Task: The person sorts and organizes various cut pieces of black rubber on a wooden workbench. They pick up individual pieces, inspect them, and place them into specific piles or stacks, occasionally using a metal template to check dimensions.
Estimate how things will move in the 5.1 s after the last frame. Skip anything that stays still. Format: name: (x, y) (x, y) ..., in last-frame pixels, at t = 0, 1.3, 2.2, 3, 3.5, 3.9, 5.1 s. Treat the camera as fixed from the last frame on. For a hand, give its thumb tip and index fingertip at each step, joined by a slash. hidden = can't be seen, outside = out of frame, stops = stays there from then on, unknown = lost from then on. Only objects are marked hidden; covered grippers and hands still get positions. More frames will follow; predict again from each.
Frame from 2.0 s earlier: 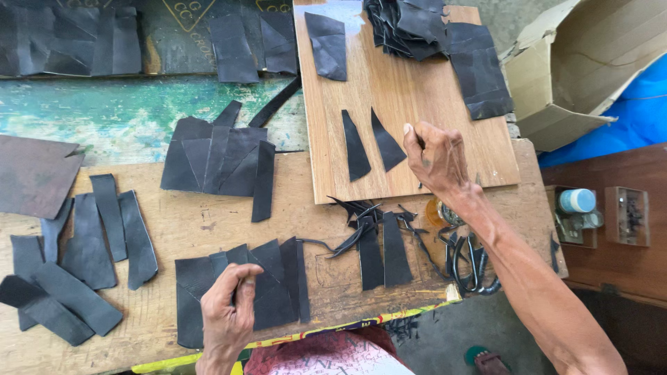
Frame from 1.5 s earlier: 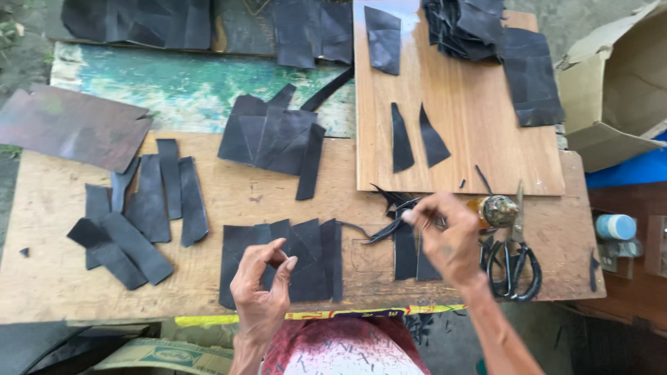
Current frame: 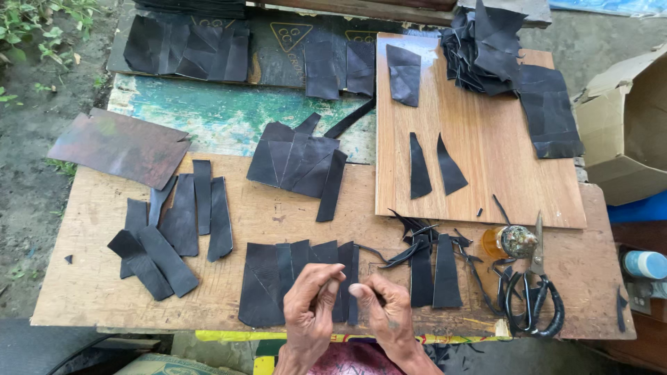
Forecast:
broad black rubber strip: (421, 274) (421, 274) (433, 278) (486, 271) (483, 254) (483, 251) (482, 206)
trapezoid black rubber strip: (446, 274) (436, 277) (498, 274) (529, 279) (528, 265) (527, 262) (522, 219)
bunch of thin black rubber trimmings: (419, 235) (419, 235) (419, 235) (428, 238) (453, 256) (453, 263) (459, 278)
left hand: (334, 280)/(340, 266) (382, 265)/(383, 249) (432, 299)/(429, 278) (431, 273)/(421, 236) (460, 278)/(451, 239) (447, 270)/(432, 233) (437, 308)/(430, 258)
right hand: (354, 286)/(363, 302) (435, 257)/(440, 253) (484, 272)/(491, 258) (491, 293)/(512, 262) (488, 279)/(510, 246) (486, 273)/(508, 242) (487, 225)/(502, 203)

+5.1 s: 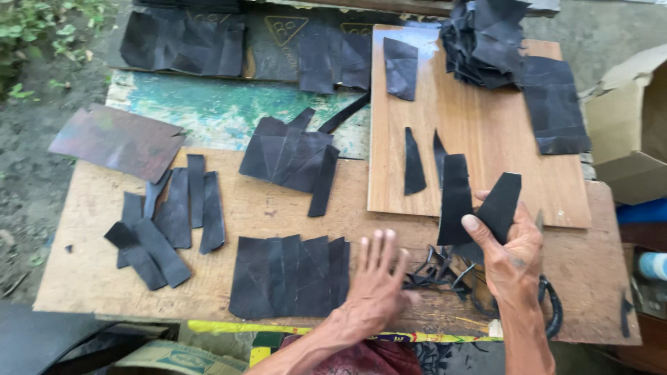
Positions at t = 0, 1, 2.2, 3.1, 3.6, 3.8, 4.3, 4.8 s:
narrow tapered black rubber piece: (413, 165) (421, 152) (423, 158) stops
pointed triangular black rubber piece: (440, 153) (451, 168) (455, 162) stops
broad black rubber strip: (454, 199) (367, 202) (366, 190) stops
trapezoid black rubber strip: (496, 211) (413, 187) (392, 182) stops
long narrow black rubber strip: (345, 112) (345, 112) (347, 120) (395, 196) (405, 198) stops
slim rectangular black rubber strip: (196, 191) (196, 191) (196, 191) (196, 191) (196, 191) (196, 191) (185, 192) (177, 193)
left hand: (421, 302)/(414, 253) (361, 203)/(355, 190) (332, 130)/(328, 121) (394, 220)/(387, 220) (258, 147)/(262, 151) (245, 160)/(223, 140) (203, 173)/(179, 152) (175, 171)/(155, 144)
right hand: (465, 219)/(481, 196) (410, 177)/(421, 159) (376, 219)/(373, 229) (478, 186)/(495, 162) (401, 223)/(398, 239) (376, 224)/(370, 222) (342, 231)/(339, 230) (310, 246)/(309, 244)

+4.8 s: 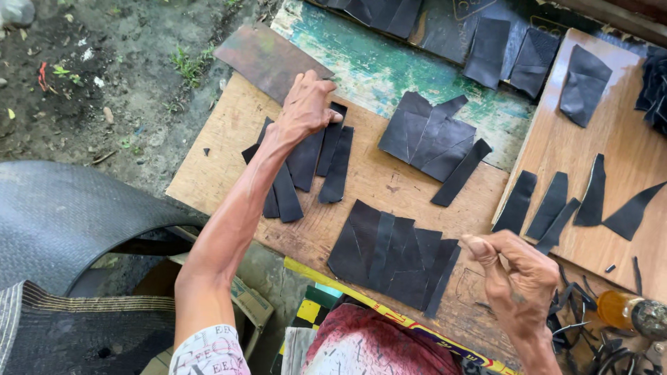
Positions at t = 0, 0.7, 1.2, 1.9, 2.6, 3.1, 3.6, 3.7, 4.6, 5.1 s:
slim rectangular black rubber strip: (331, 139) (343, 155) (340, 162) stops
wide rectangular black rubber strip: (286, 193) (286, 193) (284, 188) (309, 168) (443, 269) (451, 272) (323, 227) (317, 223) (322, 207) (322, 207)
long wedge-shaped black rubber strip: (287, 137) (287, 137) (287, 137) (287, 137) (287, 137) (287, 137) (287, 137) (287, 137) (299, 122) (401, 216)
left hand: (337, 118)/(332, 87) (345, 111)/(343, 97) (282, 133)/(278, 127) (290, 127)/(288, 119) (437, 245)/(442, 216) (465, 235)/(467, 215) (335, 200)/(335, 184) (326, 194)/(322, 172) (301, 122)/(301, 114) (399, 208)/(400, 190)
right hand: (472, 242)/(468, 240) (440, 242)/(434, 232) (467, 283)/(463, 266) (542, 310)/(552, 296) (475, 302)/(465, 279) (457, 302)/(453, 278) (468, 284)/(461, 288) (465, 281)/(460, 290) (431, 277)/(440, 265) (410, 248)/(398, 229)

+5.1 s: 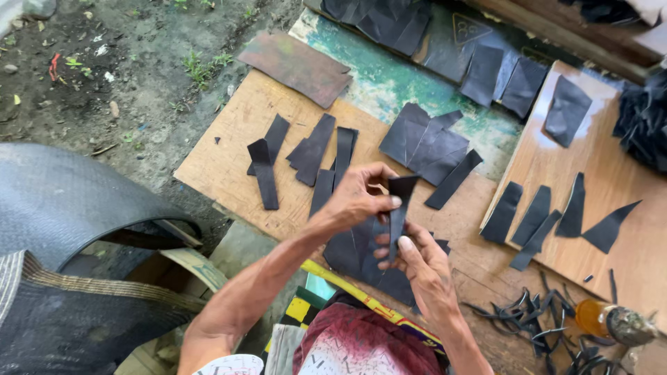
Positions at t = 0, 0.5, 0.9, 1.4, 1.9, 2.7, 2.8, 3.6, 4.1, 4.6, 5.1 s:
long wedge-shaped black rubber strip: (398, 210) (407, 225) (412, 232) (423, 242) (447, 270) (454, 258) (461, 262) (472, 265) (469, 244) (424, 235) (369, 195)
left hand: (397, 201)/(399, 185) (400, 168)/(406, 184) (415, 201)/(418, 190) (413, 220)/(431, 214) (421, 235)/(441, 236) (438, 256)/(466, 252) (444, 254)/(470, 253) (467, 237)/(469, 225) (470, 212)/(479, 210) (427, 239)/(423, 218) (351, 207)/(359, 198)
right hand: (406, 240)/(395, 222) (415, 253)/(405, 237) (423, 258)/(409, 244) (425, 253)/(407, 245) (452, 254)/(427, 261) (452, 266)/(440, 272) (461, 268)/(443, 270) (477, 247)/(449, 260) (477, 233)/(459, 237) (439, 254)/(427, 260) (483, 238)/(491, 241)

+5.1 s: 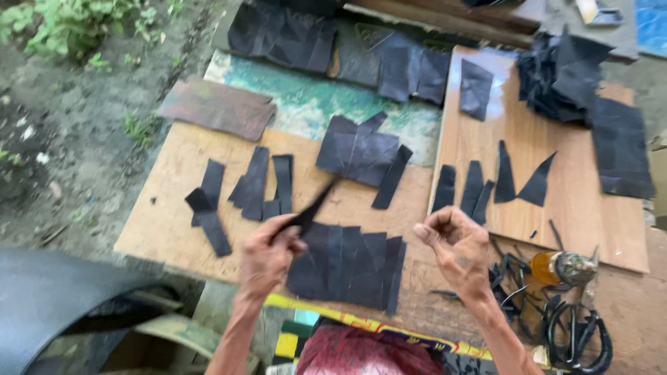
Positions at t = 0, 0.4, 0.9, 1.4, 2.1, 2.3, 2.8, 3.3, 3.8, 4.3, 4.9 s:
long wedge-shaped black rubber strip: (305, 216) (274, 207) stops
very thin black rubber strip: (396, 278) (396, 278) (396, 278) (402, 276) (414, 275) (412, 279) (409, 283) (414, 271) (420, 280) (436, 267) (436, 267)
left hand: (292, 232)/(298, 221) (254, 231)/(239, 219) (359, 306)/(357, 288) (382, 302)/(389, 261) (382, 302)/(389, 256) (383, 301)/(386, 251) (363, 279)/(363, 236) (361, 284)/(364, 247) (368, 305)/(370, 274) stops
right hand: (416, 226)/(424, 226) (441, 259)/(436, 246) (407, 275)/(413, 245) (399, 282)/(407, 240) (423, 253)/(427, 239) (406, 263)/(407, 236) (401, 266)/(393, 245) (418, 255)/(415, 236) (428, 274)/(428, 257) (401, 315)/(409, 289) (415, 298)/(425, 271)

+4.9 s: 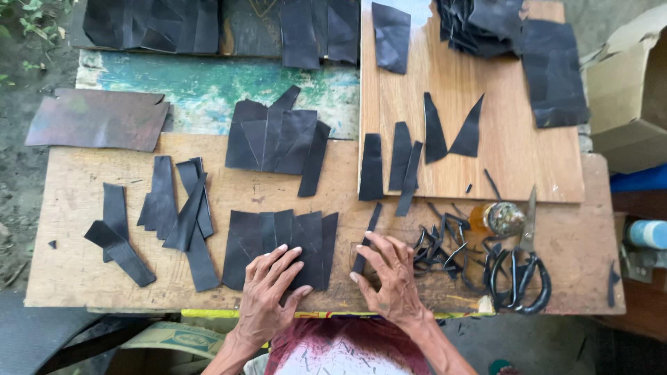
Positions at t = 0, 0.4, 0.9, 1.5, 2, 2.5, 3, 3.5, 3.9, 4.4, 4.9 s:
long wedge-shaped black rubber strip: (185, 217) (185, 217) (185, 217) (185, 217) (185, 217) (145, 207) (167, 256) (169, 265) stops
black rubber strip with curled end: (120, 253) (120, 253) (120, 253) (120, 253) (120, 253) (120, 253) (120, 253) (120, 253) (106, 249) (280, 285) (299, 278)
left hand: (306, 289)/(300, 263) (308, 287)/(301, 263) (309, 293)/(302, 271) (307, 294)/(299, 273) (215, 253)/(201, 240) (145, 225)/(138, 221) (158, 268)/(151, 259) (99, 251)/(88, 242) (94, 231)/(76, 229) (262, 271)/(255, 265) (289, 264)/(287, 248)
right hand: (353, 276)/(359, 247) (357, 272)/(363, 243) (362, 273)/(369, 245) (377, 260)/(385, 239) (383, 247)/(392, 266) (355, 257)/(374, 274) (329, 262)/(329, 259) (336, 263)/(341, 258) (332, 262)/(336, 255) (292, 292)/(282, 275) (302, 284)/(295, 276)

